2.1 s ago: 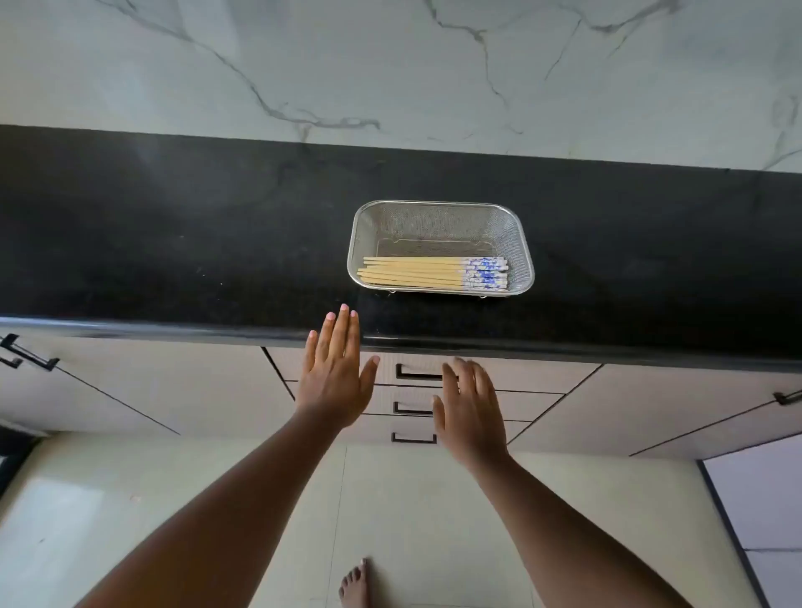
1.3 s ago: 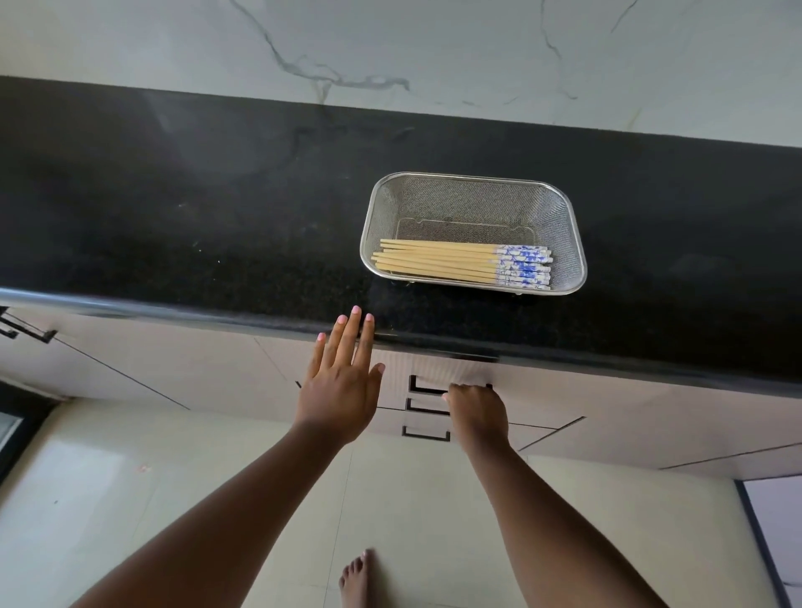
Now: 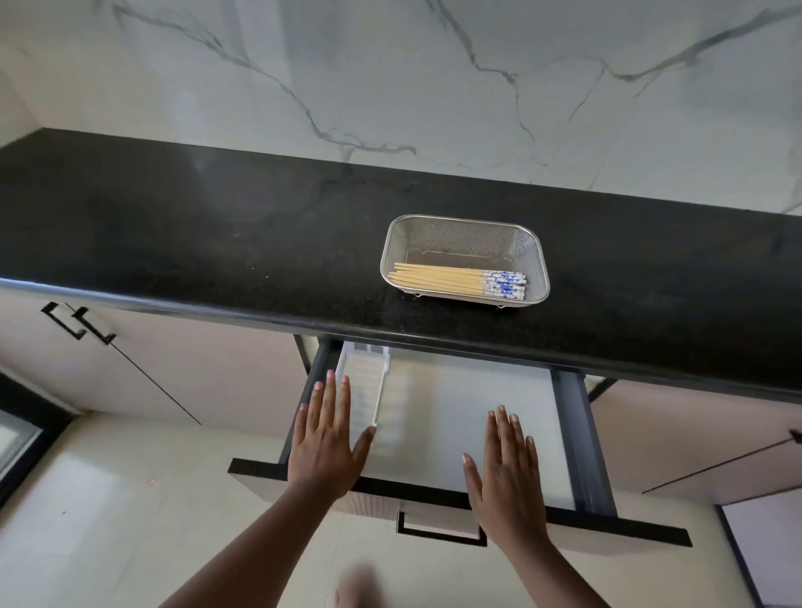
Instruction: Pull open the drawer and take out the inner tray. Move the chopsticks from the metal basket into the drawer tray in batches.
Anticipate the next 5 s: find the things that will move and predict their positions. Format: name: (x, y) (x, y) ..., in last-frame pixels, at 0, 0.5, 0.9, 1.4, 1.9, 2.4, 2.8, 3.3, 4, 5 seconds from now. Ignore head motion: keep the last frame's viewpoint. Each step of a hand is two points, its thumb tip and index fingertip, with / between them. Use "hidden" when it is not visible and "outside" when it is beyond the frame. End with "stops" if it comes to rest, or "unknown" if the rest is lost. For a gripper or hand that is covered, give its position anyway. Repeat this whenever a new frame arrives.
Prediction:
bunch of wooden chopsticks with blue-white ends: (459, 273) (459, 273) (456, 270) (456, 274) (458, 271) (453, 246) (429, 362) (365, 404) (345, 405) (335, 414)
left hand: (372, 425)/(338, 377) (348, 300)/(336, 267) (350, 301)/(341, 276) (350, 303)/(341, 275) (345, 308)/(337, 281) (332, 318)/(325, 290) (317, 330)/(314, 299) stops
right hand: (469, 455)/(494, 418) (473, 288)/(485, 264) (464, 271)/(467, 261) (466, 273)/(465, 269) (470, 271)/(470, 271) (468, 251)/(471, 259) (435, 371)/(436, 380) (367, 398)/(359, 406) (345, 407)/(354, 407) (344, 419)/(348, 418)

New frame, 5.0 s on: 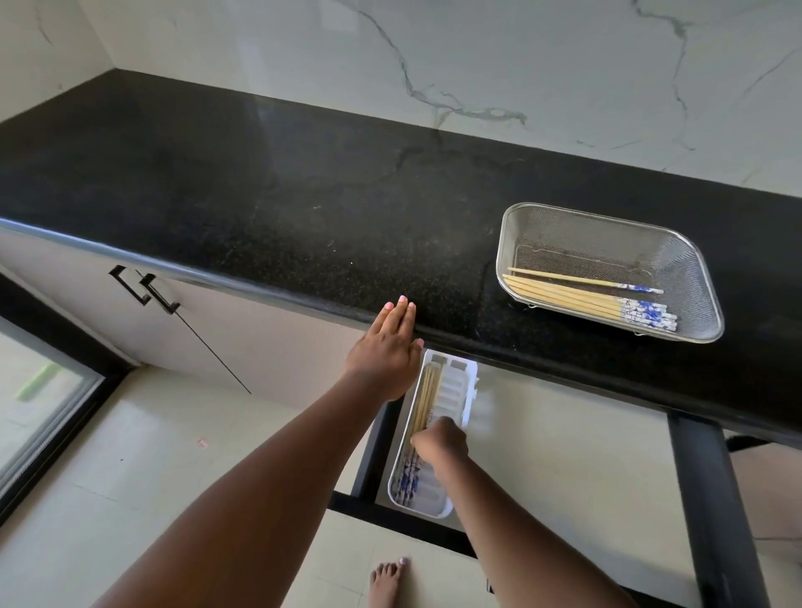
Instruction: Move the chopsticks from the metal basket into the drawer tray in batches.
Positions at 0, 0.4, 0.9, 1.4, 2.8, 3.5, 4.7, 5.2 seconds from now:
bunch of wooden chopsticks with blue-white ends: (586, 296) (586, 296) (589, 297) (590, 289) (435, 428) (427, 433) stops
right hand: (426, 441)/(428, 437) (551, 311)/(537, 318) (583, 304)/(578, 291) (586, 300)/(582, 295) (429, 424)/(441, 423) (431, 433)/(436, 426) (447, 404)/(449, 396) (436, 421)/(438, 422)

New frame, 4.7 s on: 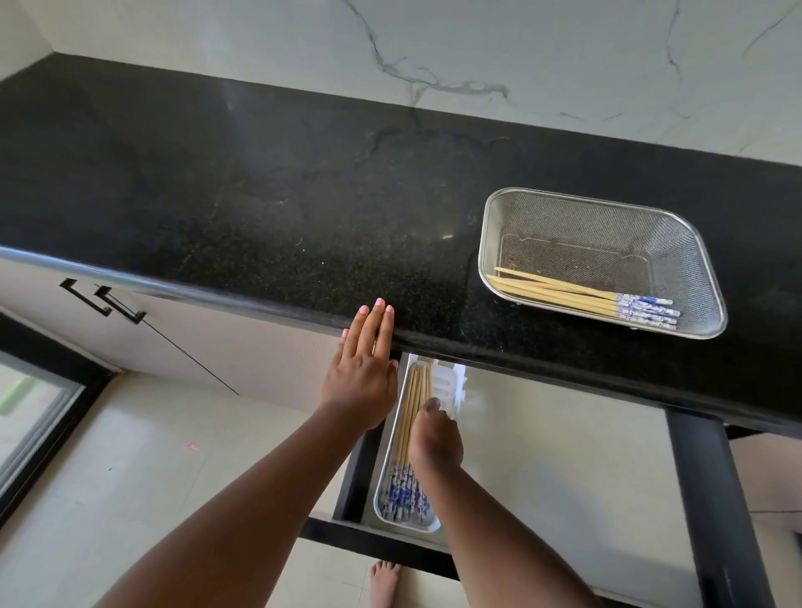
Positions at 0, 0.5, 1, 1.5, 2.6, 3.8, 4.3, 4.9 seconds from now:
bunch of wooden chopsticks with blue-white ends: (583, 297) (583, 297) (583, 297) (583, 297) (589, 285) (475, 482) (427, 443) (434, 450)
left hand: (392, 358)/(384, 306) (393, 358)/(384, 306) (393, 357)/(384, 306) (393, 357)/(384, 306) (406, 355)/(384, 307) (427, 353)/(421, 301) stops
right hand: (434, 408)/(437, 398) (423, 427)/(426, 426) (402, 470)/(435, 435) (419, 467)/(433, 447) (589, 301)/(587, 302) (474, 492)/(478, 482) (430, 447)/(431, 443) (433, 446)/(436, 439)

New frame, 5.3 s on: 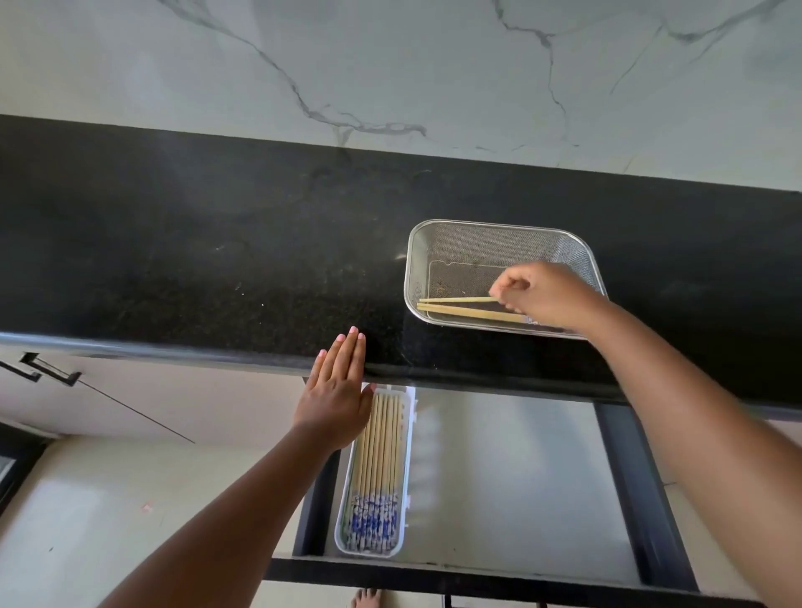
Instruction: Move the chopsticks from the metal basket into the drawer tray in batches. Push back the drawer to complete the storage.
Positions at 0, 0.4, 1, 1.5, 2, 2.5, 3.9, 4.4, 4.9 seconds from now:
top kitchen drawer with black handle: (479, 491) (479, 491) (479, 491) (479, 491) (479, 491) (479, 491) (493, 499) (494, 504) (491, 459)
small bunch of wooden chopsticks with blue-white ends: (495, 311) (496, 309) (501, 300) (410, 483) (374, 462) (372, 474) (418, 532) stops
left hand: (373, 379)/(359, 332) (371, 380)/(359, 332) (370, 379)/(359, 332) (370, 380)/(358, 331) (370, 380)/(358, 334) (369, 380)/(358, 334) (379, 507)/(346, 446) (384, 541)/(365, 475) (403, 503)/(382, 442)
right hand: (497, 293)/(488, 298) (495, 324)/(491, 312) (502, 322)/(494, 314) (405, 484)/(416, 473) (374, 475)/(373, 471) (392, 458)/(397, 446) (518, 570)/(527, 555) (537, 593)/(537, 553) (531, 509)/(539, 479)

